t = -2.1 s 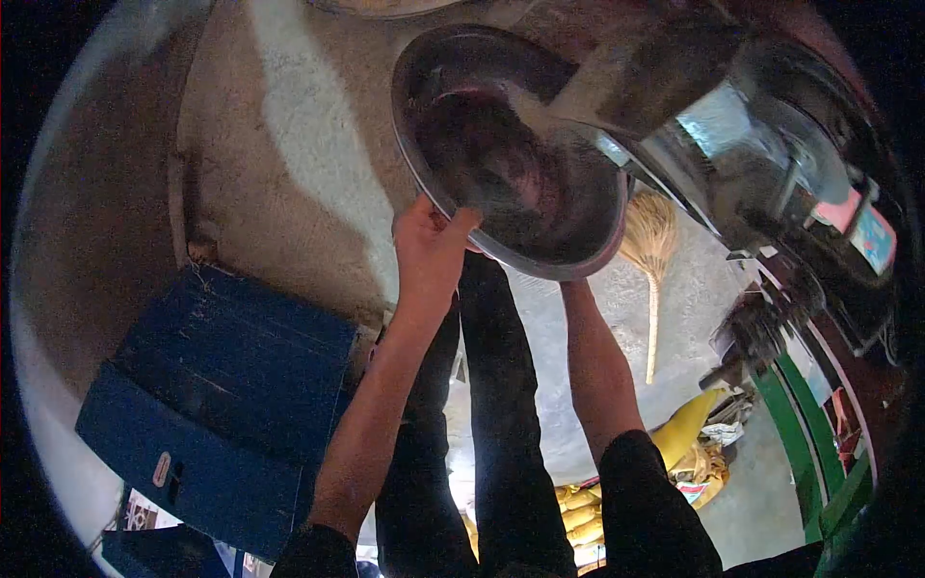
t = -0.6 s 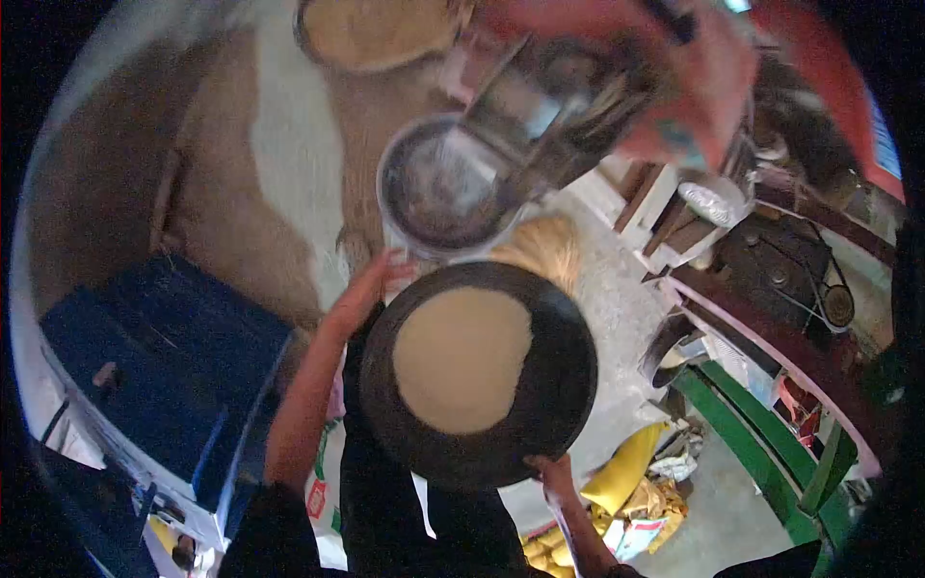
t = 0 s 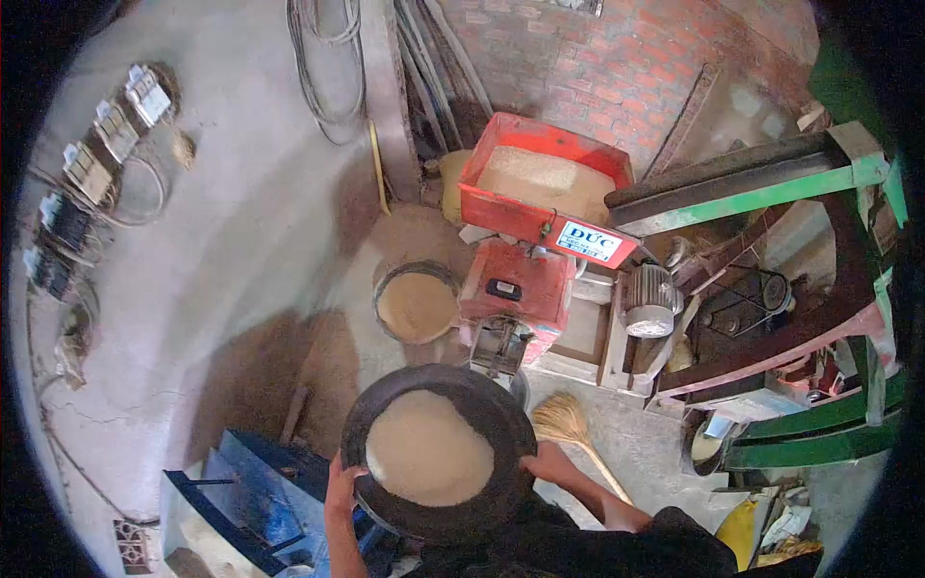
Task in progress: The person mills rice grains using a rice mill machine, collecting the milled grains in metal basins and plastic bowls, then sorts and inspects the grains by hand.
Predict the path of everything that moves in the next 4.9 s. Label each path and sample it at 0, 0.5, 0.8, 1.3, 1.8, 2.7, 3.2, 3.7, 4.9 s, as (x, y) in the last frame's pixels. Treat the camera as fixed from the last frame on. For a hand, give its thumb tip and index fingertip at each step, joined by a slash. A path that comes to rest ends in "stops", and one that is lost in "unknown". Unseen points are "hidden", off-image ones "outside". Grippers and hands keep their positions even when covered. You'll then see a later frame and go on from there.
black plastic basin: (438, 454) (314, 424) (322, 399) (313, 303) (312, 285) (309, 309) (297, 338) (295, 286) (308, 260)
left hand: (362, 469)/(353, 438) (248, 431)/(243, 411) (257, 386)/(255, 364) (266, 279)/(266, 266) (265, 266)/(262, 255) (260, 290)/(263, 276) (246, 330)/(248, 310) (235, 306)/(242, 306) (326, 342)/(320, 338)
right hand: (521, 461)/(524, 461) (395, 439)/(413, 420) (403, 367)/(413, 376) (569, 180)/(583, 186) (559, 210)/(567, 219) (562, 147)/(563, 148) (429, 199)/(448, 192) (350, 234)/(339, 235) (252, 211)/(244, 223)

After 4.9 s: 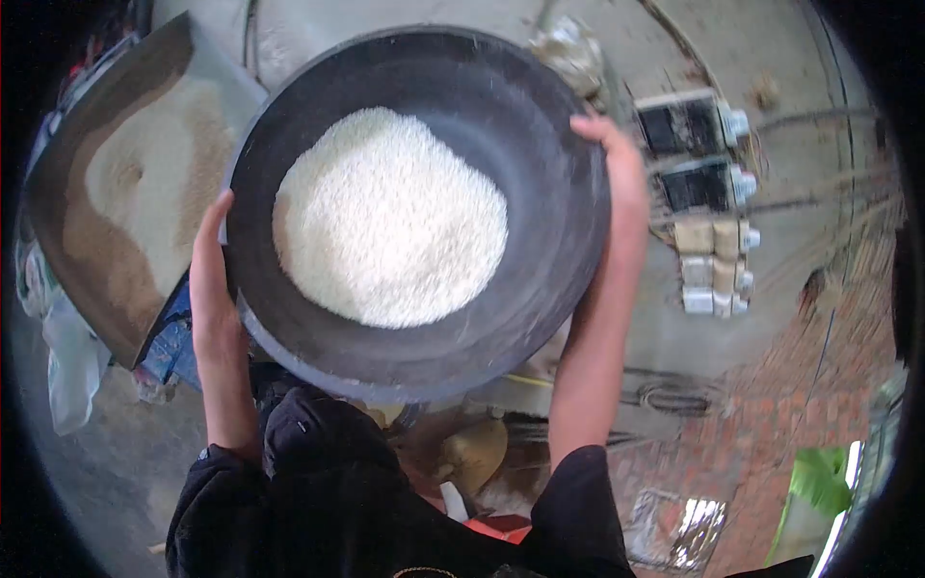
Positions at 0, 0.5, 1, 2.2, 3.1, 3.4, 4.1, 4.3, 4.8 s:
black plastic basin: (416, 214) (406, 137) (261, 88) (370, 54) (388, 410) (381, 415) (362, 408) (349, 406) (336, 414)
left hand: (231, 207)/(249, 193) (300, 236)/(319, 208) (240, 196)/(262, 164) (218, 168)/(250, 148) (332, 408)/(309, 387) (328, 372)/(308, 363) (246, 244)/(268, 216) (230, 201)/(252, 179) (292, 212)/(314, 180)
right hand: (585, 121)/(556, 99) outside outside unknown

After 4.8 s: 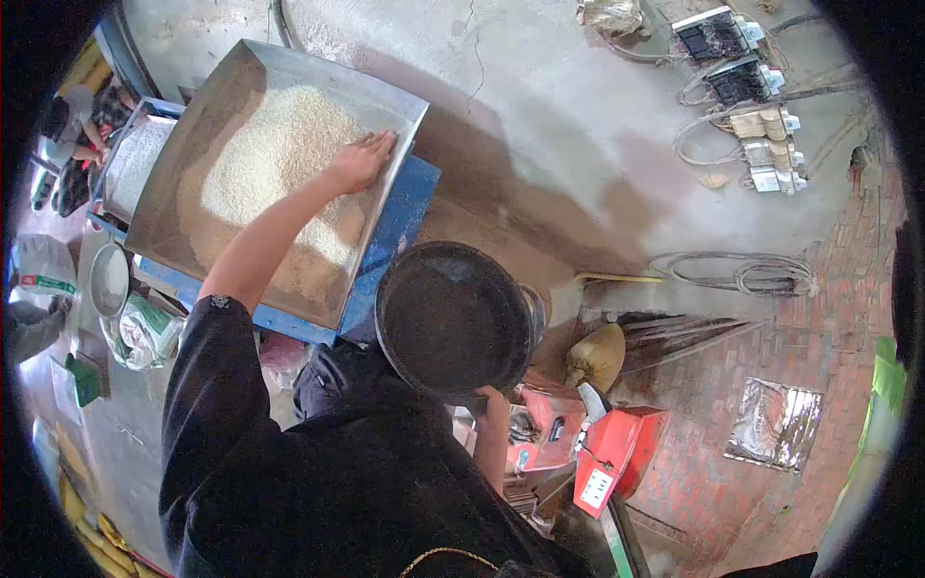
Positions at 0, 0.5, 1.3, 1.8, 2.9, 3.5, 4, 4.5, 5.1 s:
black plastic basin: (454, 321) (442, 317) (423, 271) (424, 268) (420, 254) stops
left hand: (383, 162)/(394, 133) (365, 197)/(371, 179) (282, 113)/(278, 87) (274, 93)/(258, 91) (327, 173)/(319, 158) (275, 168)/(251, 162) (345, 205)/(354, 162) (334, 135)/(338, 147) (287, 94)/(312, 100)
right hand: (481, 387)/(481, 385) (469, 381)/(469, 379) (440, 347)/(450, 337) (440, 338)/(441, 330) (429, 325)/(431, 324) stops

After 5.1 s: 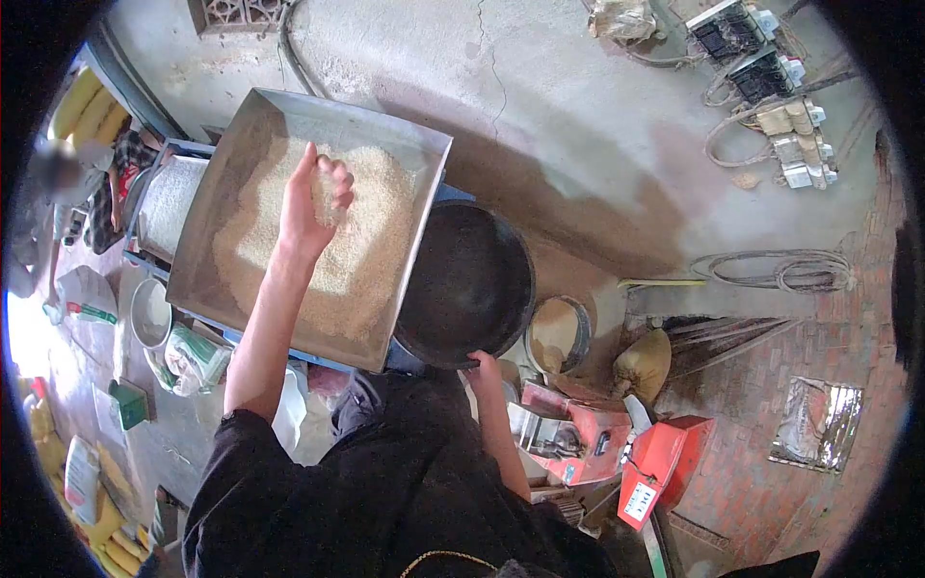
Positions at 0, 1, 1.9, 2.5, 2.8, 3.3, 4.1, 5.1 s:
left hand: (306, 150)/(331, 156) (281, 173)/(283, 195) (320, 197)/(313, 209) (289, 163)/(305, 167) (284, 169)/(300, 157) (235, 174)/(275, 153) (314, 185)/(325, 211) (319, 202)/(274, 210)
right hand: (471, 355)/(469, 353) (492, 362)/(492, 357) (326, 230)/(338, 217) (335, 144)/(332, 167) (334, 150)/(324, 164) (370, 134)/(333, 150) (341, 187)/(353, 199) (330, 228)/(344, 215)

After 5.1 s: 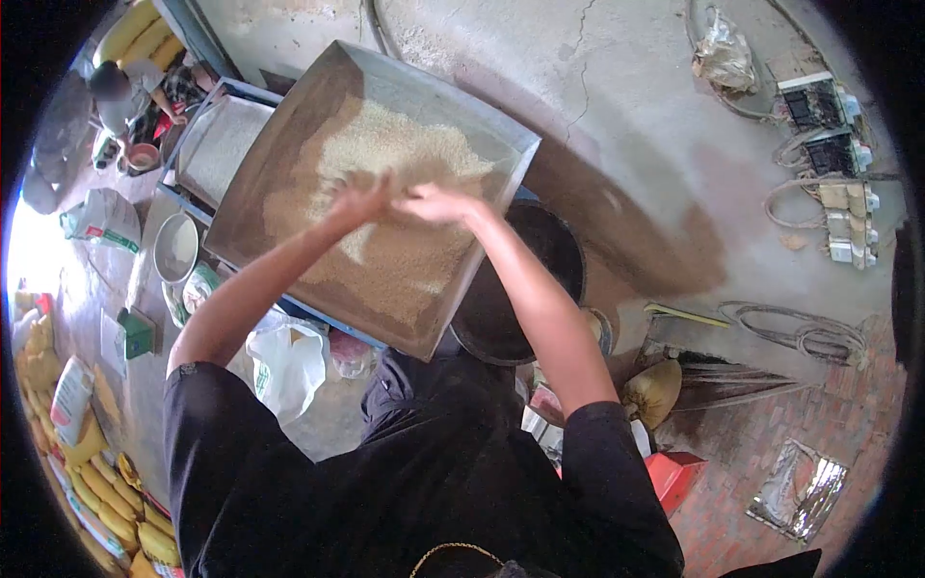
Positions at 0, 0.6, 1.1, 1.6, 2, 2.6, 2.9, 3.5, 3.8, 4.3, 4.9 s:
black plastic basin: (515, 283) (515, 283) (515, 283) (515, 283) (517, 287) (530, 287) (541, 312) (528, 318) (533, 311) (536, 299) (541, 305)
left hand: (387, 174)/(335, 172) (376, 177)/(364, 157) (389, 139)/(373, 123) (352, 184)/(339, 161) (352, 219)/(326, 191) (399, 235)/(393, 205) (404, 229)/(398, 217) (555, 309)/(535, 310) (546, 310)/(541, 310) (547, 306)/(543, 304) (553, 311)/(545, 303)
right hand: (396, 204)/(410, 192) (458, 221)/(461, 206) (462, 213)/(463, 202) (463, 212)/(462, 201) (555, 291)/(589, 301) (524, 349)/(523, 345) (533, 364)/(528, 359) (537, 366)/(534, 368) (552, 346)/(542, 350) (554, 369)/(572, 375) (551, 355)/(553, 357)

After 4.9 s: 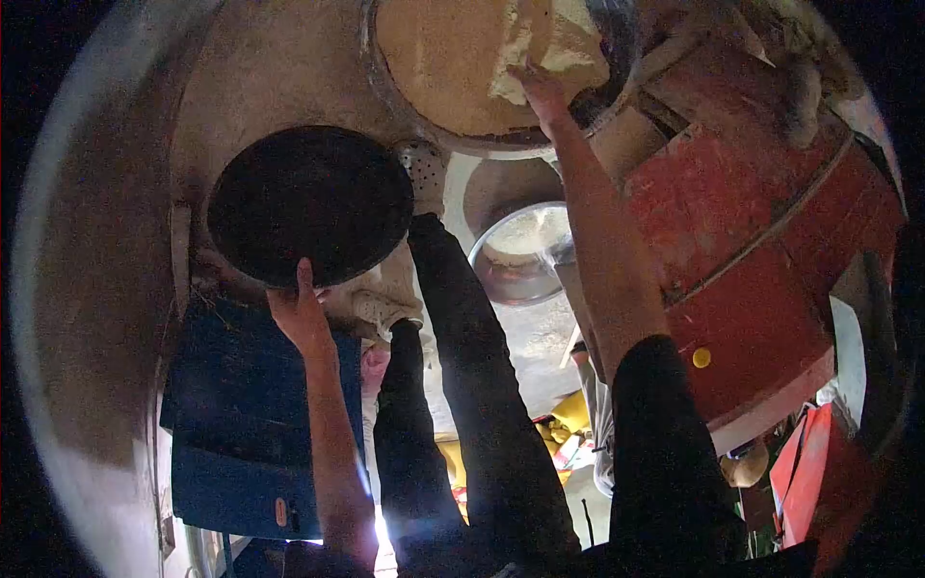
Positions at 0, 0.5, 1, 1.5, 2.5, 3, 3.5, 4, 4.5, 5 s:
black plastic basin: (309, 207) (322, 270) (411, 336) (538, 284) (543, 254) (540, 252) (529, 270) (529, 270) hidden hidden
shiny metal basin: (529, 253) (529, 253) (529, 253) (530, 256) (422, 266) (397, 272) (397, 257) (399, 264) (404, 471) outside
left hand: (302, 262)/(287, 261) (315, 337)/(308, 336) (415, 421)/(405, 426) (475, 307)/(463, 301) (377, 312)/(377, 302) (361, 327)/(358, 319) (355, 320)/(352, 314) (347, 348)/(344, 340) (334, 546)/(334, 533) outside
right hand: (502, 89)/(518, 69) (480, 156)/(496, 144) (466, 365)/(458, 355) (542, 347)/(541, 339) (533, 307)/(533, 300) (536, 290)/(532, 284) (456, 229)/(460, 211) (454, 212)/(465, 203) (519, 545)/(534, 523) outside

